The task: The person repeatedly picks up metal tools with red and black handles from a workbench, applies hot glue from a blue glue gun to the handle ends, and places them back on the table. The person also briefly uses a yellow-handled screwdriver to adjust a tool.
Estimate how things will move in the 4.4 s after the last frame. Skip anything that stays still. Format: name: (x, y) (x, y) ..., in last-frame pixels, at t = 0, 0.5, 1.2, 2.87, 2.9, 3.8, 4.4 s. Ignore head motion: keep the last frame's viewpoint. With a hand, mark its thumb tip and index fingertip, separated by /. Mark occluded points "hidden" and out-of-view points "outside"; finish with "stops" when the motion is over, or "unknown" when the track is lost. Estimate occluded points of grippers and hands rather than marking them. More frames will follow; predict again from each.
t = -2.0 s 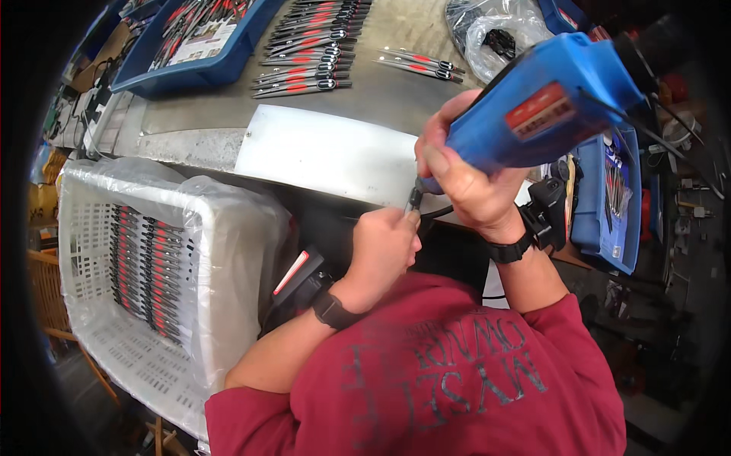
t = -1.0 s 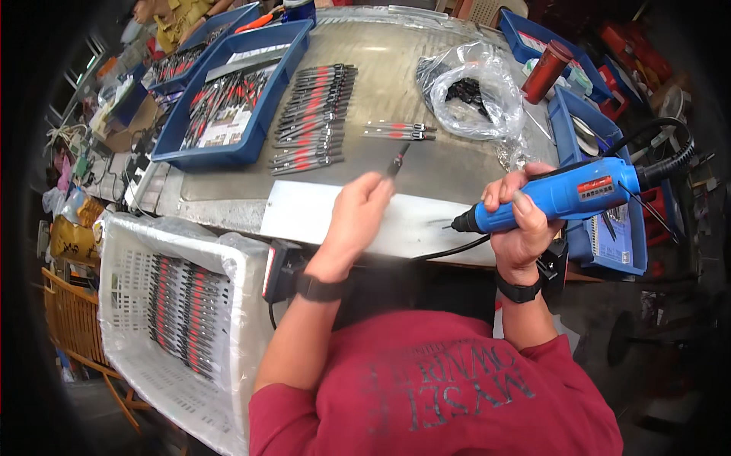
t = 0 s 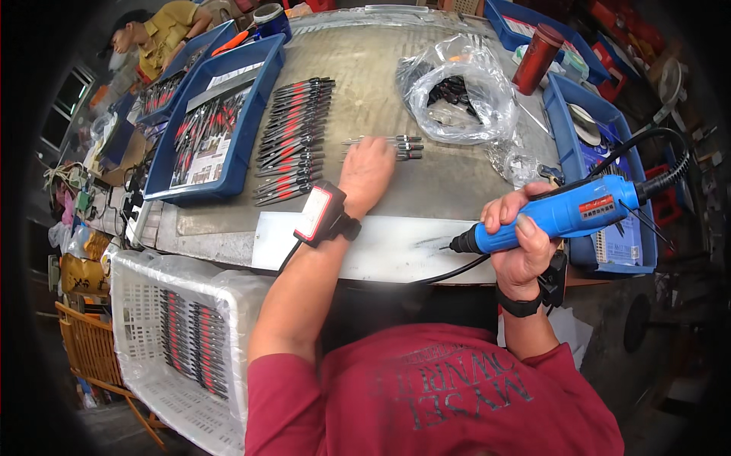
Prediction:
blue electric screwdriver: (555, 215) (551, 220) (545, 221) (497, 229) (495, 229) (481, 228) (462, 195)
silver, red and black drawing compass: (287, 196) (296, 190) (302, 192) (392, 278) stops
left hand: (390, 160)/(388, 154) (297, 190)/(293, 182) (305, 193)/(299, 188) (399, 278)/(404, 293) (399, 278)/(404, 293) (402, 279)/(406, 293) (403, 281)/(407, 298)
right hand: (519, 223)/(535, 180) (525, 227)/(533, 180) (516, 228)/(526, 182) (443, 254)/(456, 190) (442, 255)/(454, 189) (421, 256)/(433, 191) (378, 237)/(395, 196)

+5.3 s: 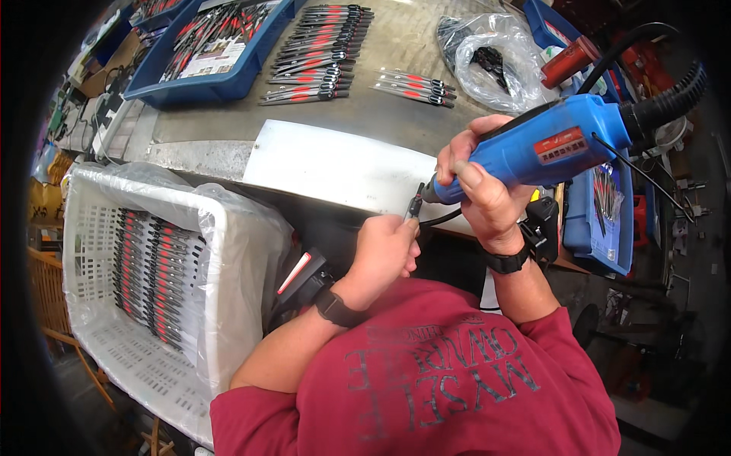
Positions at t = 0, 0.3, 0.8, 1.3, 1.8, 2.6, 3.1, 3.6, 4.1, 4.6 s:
blue electric screwdriver: (535, 148) (532, 147) (508, 112) (568, 172) (588, 200) (579, 195) (576, 197) (574, 198) stops
silver, red and black drawing compass: (409, 221) (410, 220) (410, 221) (408, 205) (403, 106) (413, 104) stops
silver, red and black drawing compass: (303, 98) (303, 98) (303, 98) (303, 98) (303, 98) (303, 98) (303, 98) (308, 97) (316, 104) (324, 103)
left hand: (416, 220)/(418, 238) (415, 220)/(417, 238) (414, 224)/(413, 247) (410, 206)/(413, 222) (406, 115)/(401, 102) (413, 112)/(413, 104) (321, 104)/(318, 95) (303, 104)/(303, 97) (315, 110)/(313, 99) (325, 109)/(322, 98)
right hand: (460, 169)/(475, 118) (447, 168)/(469, 118) (412, 160)/(428, 116) (508, 170)/(531, 127) (548, 198)/(566, 163) (543, 196)/(557, 164) (543, 201)/(557, 163) (542, 202)/(557, 161) (539, 199)/(551, 159) (539, 199)/(551, 160)

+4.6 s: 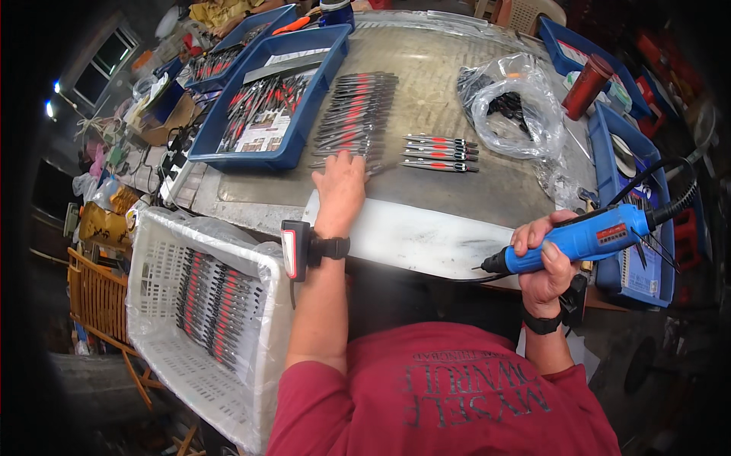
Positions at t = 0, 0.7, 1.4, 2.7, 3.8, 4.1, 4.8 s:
blue electric screwdriver: (578, 239) (577, 241) (556, 228) (531, 217) (523, 202) (519, 199) (479, 164)
silver, red and black drawing compass: (361, 172) (438, 270) (433, 271) stops
left hand: (364, 176)/(360, 166) (439, 278)/(438, 283) (439, 275)/(441, 287) (441, 276)/(443, 290) stops
right hand: (545, 249)/(558, 208) (540, 248)/(556, 207) (506, 242)/(520, 193) (458, 238)/(479, 187) (455, 232)/(469, 182) (453, 231)/(469, 180) (417, 221)/(423, 182)

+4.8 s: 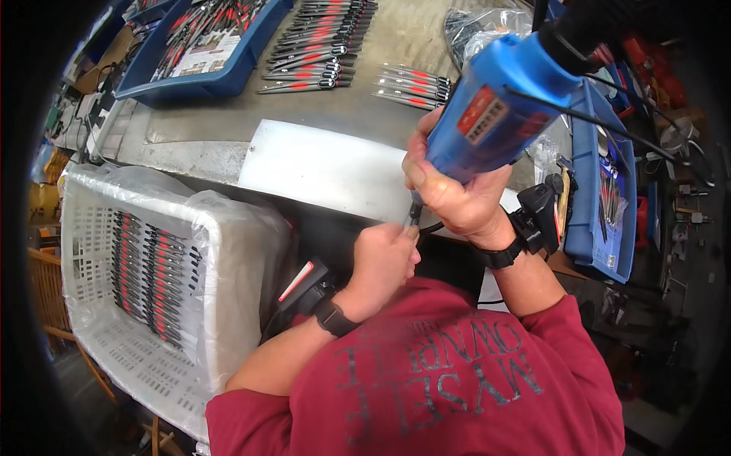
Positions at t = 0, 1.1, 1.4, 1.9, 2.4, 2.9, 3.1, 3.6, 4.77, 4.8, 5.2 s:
blue electric screwdriver: (500, 108) (592, 211) (586, 208) (582, 201) (581, 197) (583, 198) (584, 203) (586, 204) (561, 191) (561, 190) (557, 182)
silver, red and black drawing compass: (410, 226) (409, 112) stops
silver, red and black drawing compass: (300, 87) (300, 87) (300, 87) (300, 87) (303, 87) (398, 145) (414, 211) (415, 224) stops
left hand: (416, 228)/(415, 249) (412, 121)/(410, 112) (408, 117)/(408, 111) (336, 89)/(334, 79) (305, 97)/(301, 87) (388, 153)/(383, 145) (407, 216)/(406, 221) (408, 230)/(409, 244) (414, 228)/(414, 245) unknown
right hand: (409, 165)/(424, 116) (552, 209)/(571, 170) (547, 208)/(566, 169) (548, 205)/(566, 163) (545, 201)/(565, 162) (548, 199)/(566, 159) (549, 200)/(568, 161) (548, 200)/(567, 160) (505, 200)/(523, 140) (505, 199)/(522, 140) (475, 193)/(500, 140)

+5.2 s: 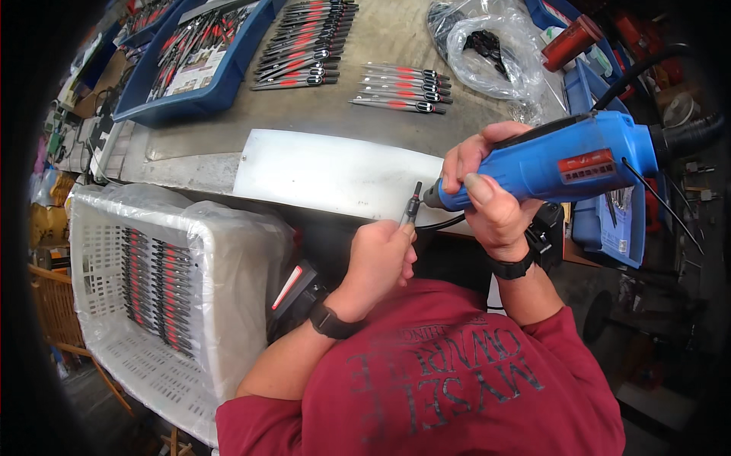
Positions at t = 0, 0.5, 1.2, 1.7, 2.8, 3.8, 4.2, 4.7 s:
blue electric screwdriver: (548, 162) (530, 134) (540, 150) (537, 146) (580, 172) (584, 185) (576, 182) (576, 183)
silver, red and black drawing compass: (408, 220) (409, 221) (408, 222) (408, 222) (393, 181) (401, 114) (407, 106) (403, 107)
left hand: (411, 225)/(414, 242) (414, 227)/(417, 244) (412, 223)/(415, 241) (413, 223)/(416, 242) (395, 188)/(398, 203) (397, 118)/(399, 112) (401, 111)/(407, 103) (302, 70)/(297, 63)
right hand: (460, 182)/(483, 124) (423, 167)/(452, 119) (456, 175)/(474, 116) (447, 173)/(468, 115) (514, 171)/(539, 126) (539, 188)/(557, 149) stops

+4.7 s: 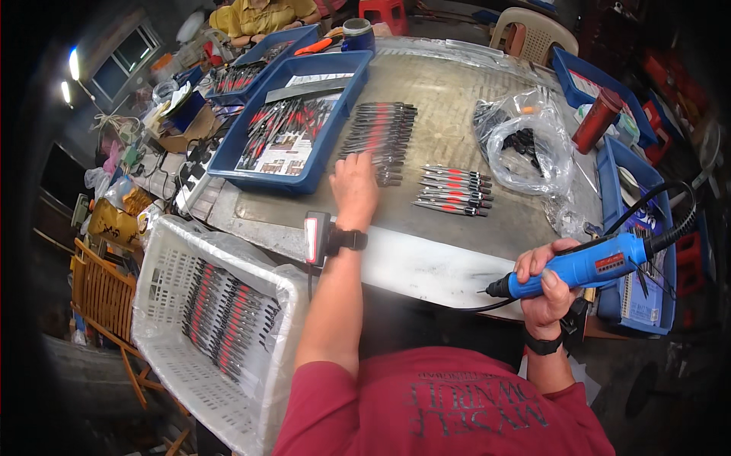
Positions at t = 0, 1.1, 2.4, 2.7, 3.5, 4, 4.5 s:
blue electric screwdriver: (578, 268) (577, 265) (556, 265) (551, 264) (553, 267) (562, 273) (563, 273)
silver, red and black drawing compass: (370, 181) (426, 212) (445, 302) stops
left hand: (373, 169)/(368, 162) (428, 217)/(424, 199) (448, 306)/(450, 318) (450, 306)/(451, 318) (445, 303)/(451, 318) (436, 293)/(446, 315) (439, 294)/(445, 316)
right hand: (543, 277)/(561, 237) (545, 276)/(561, 234) (510, 279)/(527, 229) (504, 278)/(522, 229) (510, 280)/(531, 228) (523, 284)/(543, 230) (525, 284)/(544, 233)

